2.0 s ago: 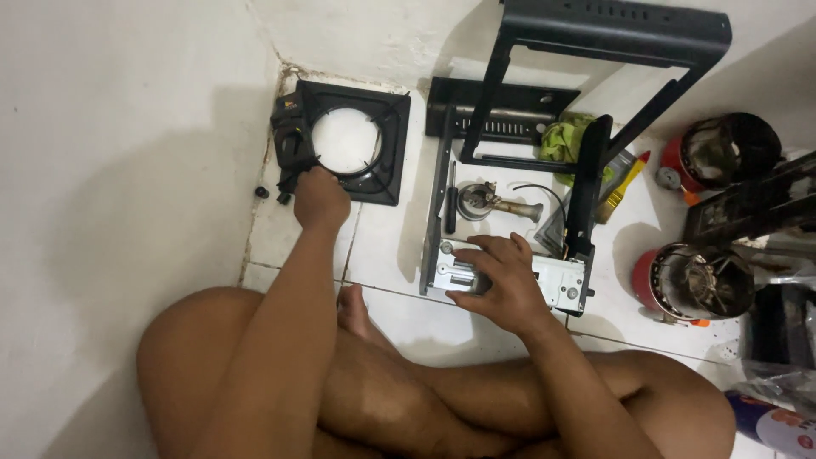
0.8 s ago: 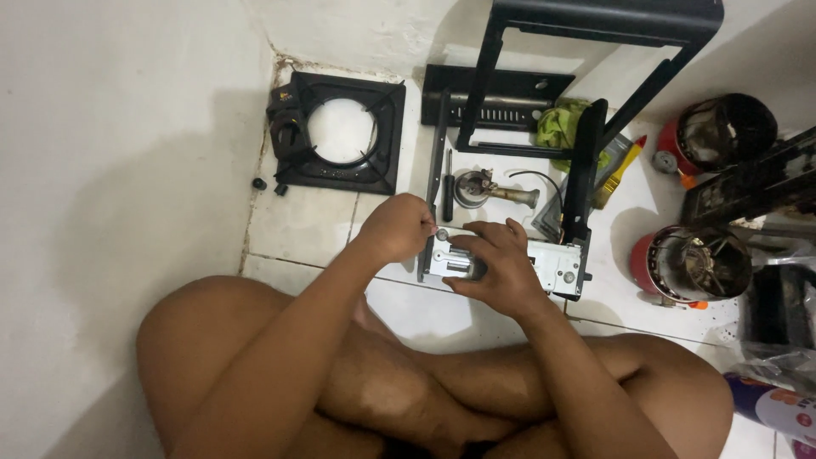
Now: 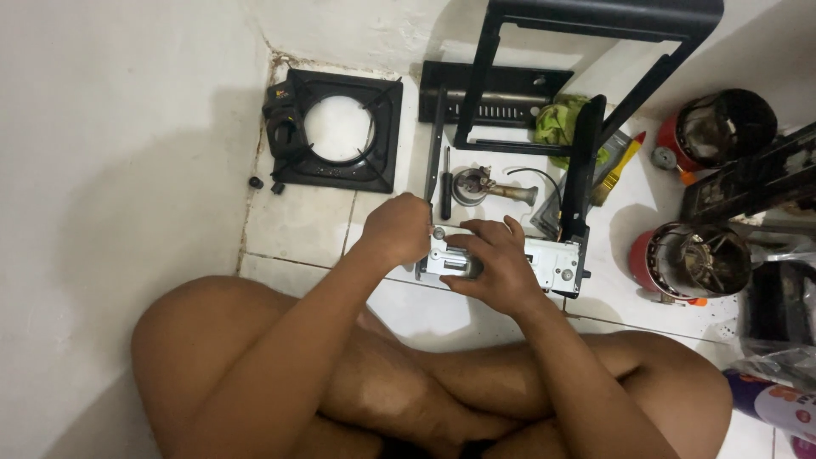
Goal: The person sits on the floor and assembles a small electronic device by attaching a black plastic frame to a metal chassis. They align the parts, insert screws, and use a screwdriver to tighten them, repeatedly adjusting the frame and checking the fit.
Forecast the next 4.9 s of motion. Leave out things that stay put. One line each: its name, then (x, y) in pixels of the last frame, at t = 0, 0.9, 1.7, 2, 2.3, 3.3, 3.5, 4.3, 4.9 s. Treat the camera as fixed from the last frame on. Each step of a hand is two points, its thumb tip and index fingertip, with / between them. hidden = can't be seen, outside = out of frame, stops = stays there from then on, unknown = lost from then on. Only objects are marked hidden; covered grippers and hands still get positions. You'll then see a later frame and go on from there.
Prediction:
left hand: (419, 229)/(418, 239) (422, 220)/(421, 223) (432, 218)/(420, 220) (433, 223)/(420, 223) (431, 226)/(420, 226) (432, 222)/(420, 221) (427, 223)/(419, 225) (424, 224)/(424, 222) (423, 229)/(426, 228)

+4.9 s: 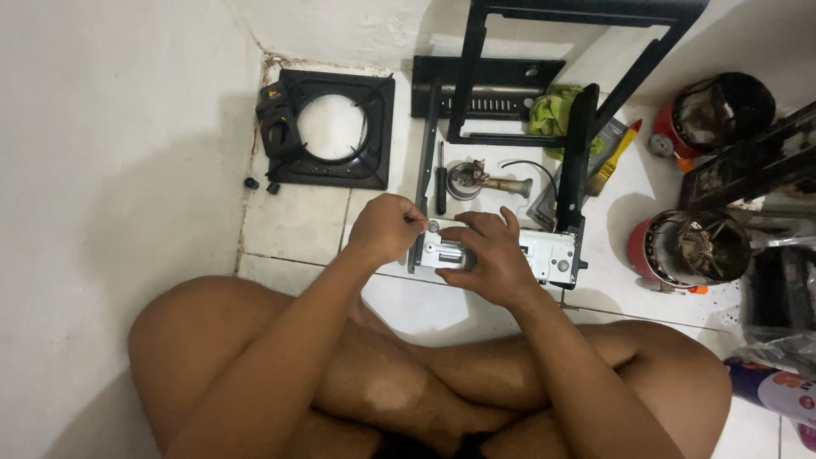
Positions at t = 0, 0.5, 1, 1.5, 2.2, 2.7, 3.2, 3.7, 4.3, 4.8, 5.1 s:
silver metal chassis plate: (523, 251) (523, 251) (520, 252) (490, 258) (461, 244) (462, 249) (474, 255) (497, 261) (449, 289) (431, 278) (431, 273)
long black side rail: (425, 176) (425, 177) (424, 179) (415, 162) (422, 148) (420, 154) (427, 143) (440, 147) (490, 161) (474, 152) (472, 143)
black-handled screwdriver: (441, 181) (441, 181) (441, 181) (441, 181) (444, 174) (444, 154) (450, 196) (462, 200) (450, 203) (441, 205) (442, 199)
left hand: (417, 226)/(421, 224) (420, 225)/(418, 220) (426, 218)/(410, 219) (412, 208)/(400, 204) (415, 208)/(402, 201) (416, 202)/(407, 201) (412, 198)/(407, 196) (427, 220)/(426, 212) (423, 250)/(412, 211) (408, 217)/(404, 188) (405, 199)/(401, 185)
right hand: (443, 273)/(442, 236) (444, 273)/(444, 235) (438, 271)/(440, 231) (413, 269)/(424, 223) (442, 182)/(449, 178) (438, 169)/(452, 182) (451, 209)/(463, 211) (458, 203)/(469, 205) (439, 218)/(429, 223) (434, 208)/(427, 219) (441, 202)/(430, 218)

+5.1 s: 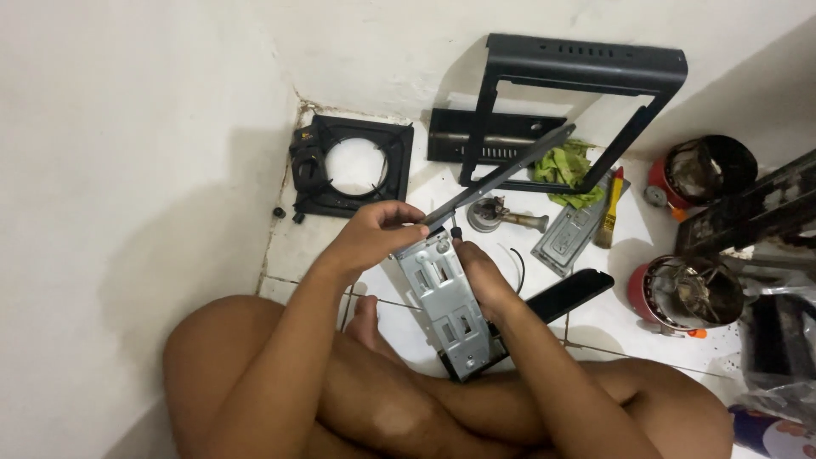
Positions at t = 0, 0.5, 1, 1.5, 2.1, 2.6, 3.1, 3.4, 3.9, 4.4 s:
left hand: (425, 232)/(421, 220) (423, 231)/(420, 222) (438, 244)/(432, 227) (434, 241)/(431, 221) (433, 243)/(429, 227) (433, 240)/(430, 225) (433, 243)/(434, 225) (433, 246)/(434, 227) (435, 239)/(434, 222) (438, 240)/(433, 226)

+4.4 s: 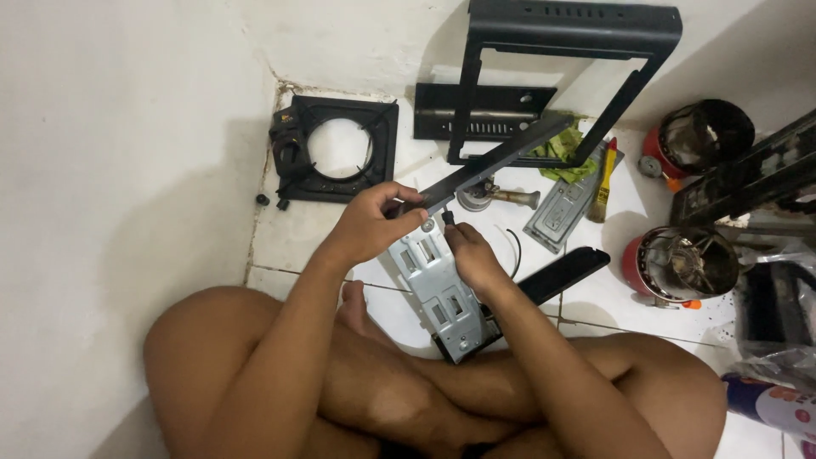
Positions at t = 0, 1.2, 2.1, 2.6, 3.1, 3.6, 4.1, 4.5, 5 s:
silver metal chassis plate: (435, 286) (437, 284) (440, 281) (442, 285) (448, 286) (450, 288) (455, 295) stops
long black side rail: (479, 170) (481, 171) (477, 172) (482, 173) (479, 178) (496, 175) (514, 191) (505, 186) (509, 186)
left hand: (423, 219)/(419, 204) (421, 214)/(418, 206) (424, 208)/(421, 205) (431, 212)/(426, 207) (431, 209)/(388, 205) (439, 224)/(401, 187) (450, 224)/(417, 181) (441, 221)/(416, 192) (448, 226)/(424, 195)
right hand: (453, 227)/(447, 234) (449, 226)/(444, 233) (455, 207)/(443, 208) (440, 213)/(439, 200) (449, 212)/(448, 204) (454, 216)/(456, 202) (461, 222)/(469, 220) (454, 223)/(459, 220) (467, 226)/(475, 227)

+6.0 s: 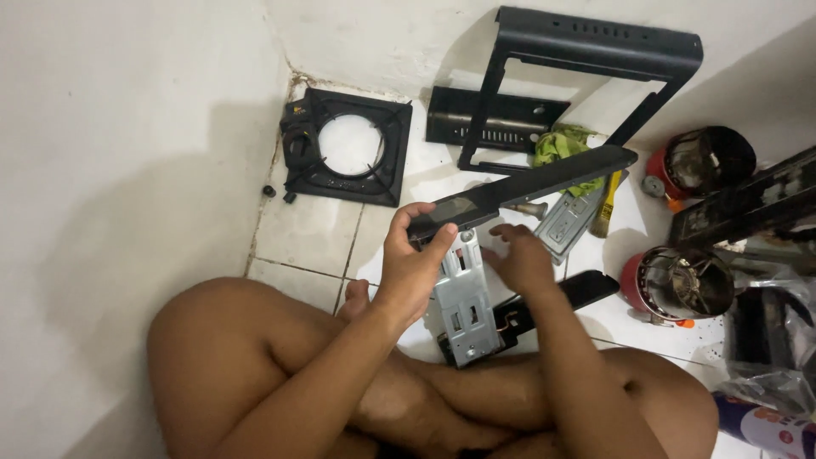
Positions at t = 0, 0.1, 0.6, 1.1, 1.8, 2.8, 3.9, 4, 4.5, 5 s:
black-handled screwdriver: (486, 256) (486, 255) (532, 250) (514, 266) (519, 266) (496, 260) (493, 257) (502, 254) (598, 249) (550, 250)
right hand: (487, 252)/(491, 234) (478, 255)/(481, 235) (536, 260)/(541, 261) (521, 284)/(527, 271) (526, 285)/(533, 269) (507, 268)/(507, 253) (506, 269)/(515, 249) (513, 266)/(523, 246) (595, 257)/(606, 255) (542, 262)/(545, 252)

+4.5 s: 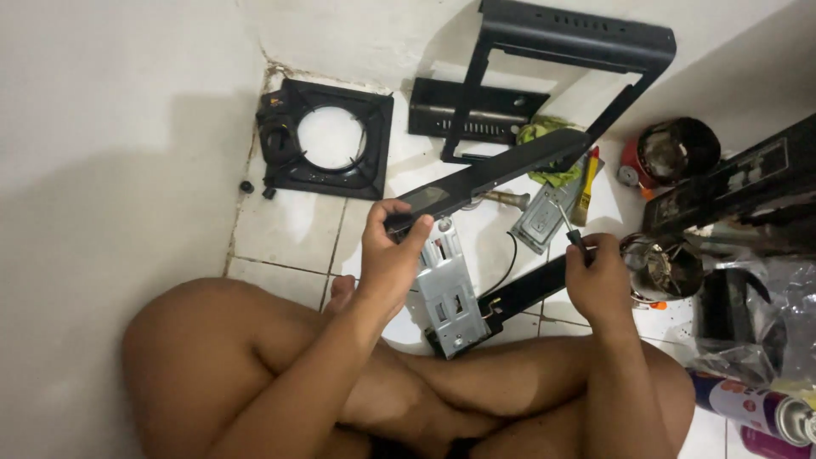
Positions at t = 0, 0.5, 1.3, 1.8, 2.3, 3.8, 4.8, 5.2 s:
silver metal chassis plate: (447, 288) (452, 283) (448, 275) (444, 262) (446, 260) (447, 282) stops
long black side rail: (487, 177) (494, 177) (477, 166) (470, 155) (474, 154) (496, 164) stops
black-handled screwdriver: (576, 238) (531, 240) (469, 230) (469, 230) (469, 230) hidden hidden hidden
left hand: (431, 219)/(411, 212) (434, 219)/(413, 211) (421, 221)/(404, 209) (416, 207)/(400, 196) (418, 204)/(403, 194) (437, 209)/(420, 210) stops
right hand: (573, 246)/(583, 243) (521, 252)/(523, 242) (506, 148)/(508, 150) (497, 159)/(497, 164) (495, 158)/(494, 167) (457, 206)/(459, 203) (452, 214)/(456, 211) (452, 217)/(457, 212)

